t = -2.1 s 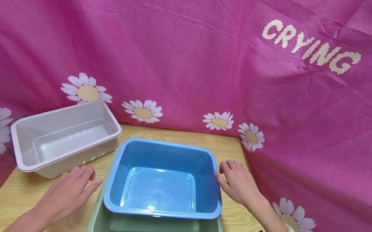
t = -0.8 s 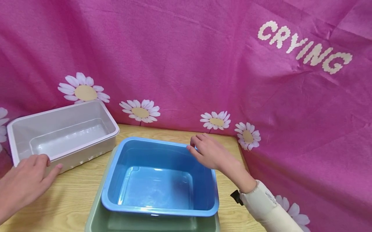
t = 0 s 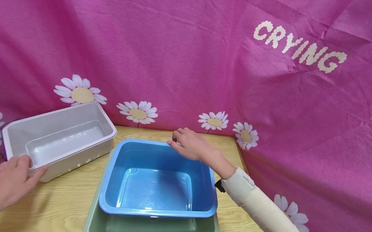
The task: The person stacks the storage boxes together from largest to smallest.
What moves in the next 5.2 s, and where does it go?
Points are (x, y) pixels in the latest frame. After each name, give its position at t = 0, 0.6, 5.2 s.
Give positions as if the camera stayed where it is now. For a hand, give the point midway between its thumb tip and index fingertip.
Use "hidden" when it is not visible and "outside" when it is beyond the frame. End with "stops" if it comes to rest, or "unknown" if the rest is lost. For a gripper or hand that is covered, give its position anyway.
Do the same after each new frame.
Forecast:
right hand: (174, 142) (166, 137) (120, 132)

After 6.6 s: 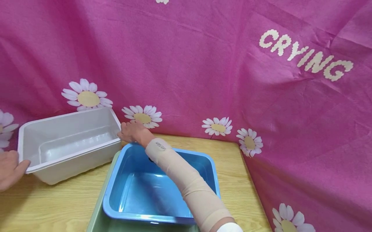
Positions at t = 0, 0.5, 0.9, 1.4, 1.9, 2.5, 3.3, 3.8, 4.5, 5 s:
white plastic storage box: (70, 144) (74, 136) (79, 130) (82, 123) (89, 116) (99, 110) (115, 112) (123, 115) (136, 121) (146, 126)
left hand: (32, 159) (36, 153) (40, 146) (41, 137) (45, 128) (52, 120) (66, 121) (73, 124) (86, 130) (94, 135)
right hand: (128, 132) (132, 123) (138, 118) (145, 116) (152, 113) (161, 112) (176, 120) (184, 125) (198, 137) (206, 144)

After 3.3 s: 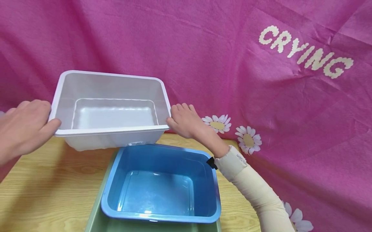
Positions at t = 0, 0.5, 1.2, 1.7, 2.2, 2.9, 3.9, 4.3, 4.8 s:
white plastic storage box: (112, 110) (121, 113) (134, 119) (144, 125) (149, 132) (155, 143) (163, 159) (164, 163) (162, 167)
left hand: (62, 119) (69, 123) (82, 129) (91, 134) (96, 142) (100, 154) (109, 168) (111, 171) (113, 175)
right hand: (175, 118) (183, 124) (197, 135) (206, 143) (211, 151) (217, 166) (223, 183) (224, 186) (221, 188)

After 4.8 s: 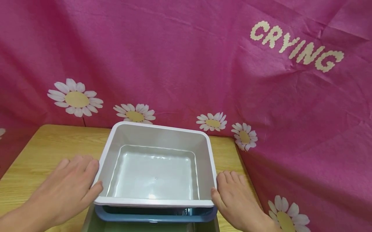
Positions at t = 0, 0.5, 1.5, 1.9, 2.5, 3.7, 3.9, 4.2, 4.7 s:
white plastic storage box: (156, 167) (155, 171) (154, 175) (154, 176) (154, 179) (157, 180) (158, 181) (158, 181) hidden
left hand: (106, 177) (108, 181) (109, 186) (110, 188) (111, 190) (115, 190) (117, 190) (118, 191) unknown
right hand: (217, 186) (213, 188) (212, 190) (211, 190) (209, 193) (210, 195) stops

